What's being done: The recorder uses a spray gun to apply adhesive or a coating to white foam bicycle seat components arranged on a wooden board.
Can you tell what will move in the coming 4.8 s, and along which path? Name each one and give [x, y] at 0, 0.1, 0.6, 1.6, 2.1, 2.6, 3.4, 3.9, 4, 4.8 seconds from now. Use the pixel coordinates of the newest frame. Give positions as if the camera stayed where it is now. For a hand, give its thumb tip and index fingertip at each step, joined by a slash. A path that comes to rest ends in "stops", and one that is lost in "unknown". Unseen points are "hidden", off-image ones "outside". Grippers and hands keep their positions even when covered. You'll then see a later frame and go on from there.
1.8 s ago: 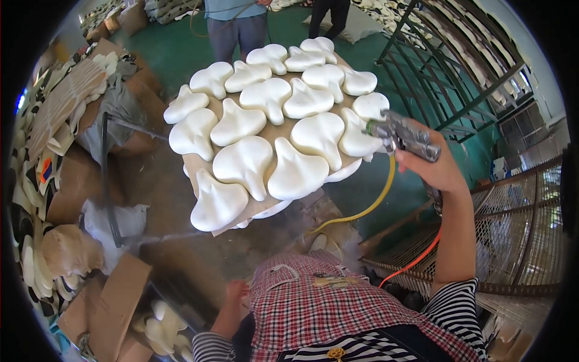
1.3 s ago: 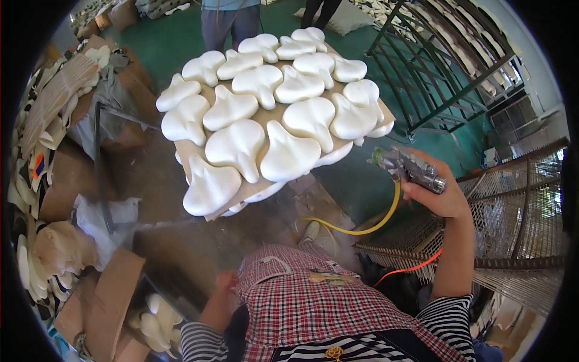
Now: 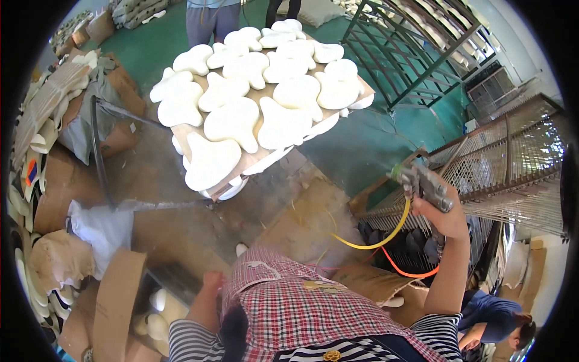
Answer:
metal spray gun with hoses: [423, 186] [408, 183] [302, 81] [359, 121] [360, 138] [298, 135] [296, 168] [331, 160] [347, 153] [455, 92]
left hand: [221, 273]/[223, 275] [213, 270]/[216, 271] [193, 271]/[194, 270] [213, 275]/[216, 276] [218, 277]/[221, 278] [212, 279]/[215, 279] [198, 266]/[201, 267] [213, 247]/[216, 248] [219, 240]/[221, 241] [287, 159]/[290, 161]
right hand: [415, 202]/[414, 168] [403, 198]/[401, 165] [293, 102]/[293, 80] [354, 141]/[344, 113] [359, 153]/[347, 127] [300, 162]/[286, 129] [296, 197]/[285, 158] [338, 184]/[317, 150] [352, 175]/[330, 144] [452, 100]/[454, 85]

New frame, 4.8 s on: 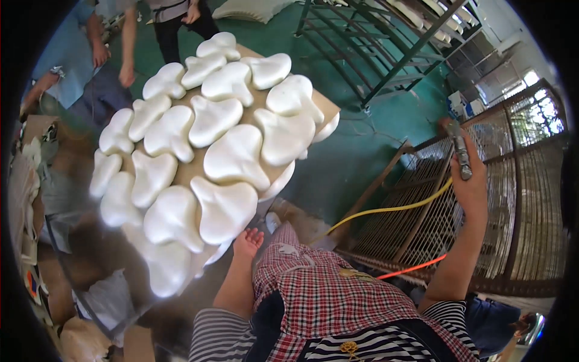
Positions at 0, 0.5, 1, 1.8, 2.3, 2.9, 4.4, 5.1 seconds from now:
metal spray gun with hoses: [460, 149] [409, 84] [388, 95] [404, 121] [413, 140] [409, 107] [384, 63] [417, 123]
wooden board of white foam seats: [199, 156] [204, 151] [197, 145] [253, 35] [335, 15] [427, 38] stops
left hand: [244, 229]/[249, 229] [255, 211]/[258, 208] [232, 226]/[235, 222] [275, 98]/[277, 94] [341, 60]/[342, 58] [398, 91]/[397, 94] [250, 239]/[255, 241] [251, 237]/[254, 239]
right hand: [454, 164]/[459, 136] [409, 94]/[406, 77] [389, 101]/[386, 90] [404, 124]/[404, 117] [412, 142]/[413, 137] [409, 110]/[403, 103] [384, 75]/[374, 60] [415, 132]/[409, 115]

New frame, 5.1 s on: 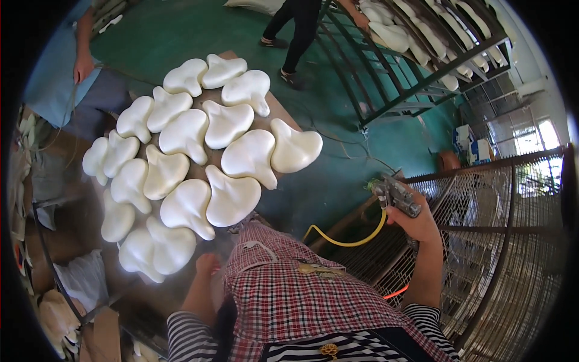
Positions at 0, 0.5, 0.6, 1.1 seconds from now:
metal spray gun with hoses: [396, 195] [403, 231] [397, 241] [392, 229]
left hand: [211, 255]/[215, 256] [207, 264]/[211, 264] [206, 267]/[209, 267] [200, 284]/[202, 283]
right hand: [389, 207]/[390, 181] [389, 245]/[394, 218] [387, 253]/[391, 227] [377, 245]/[382, 219]

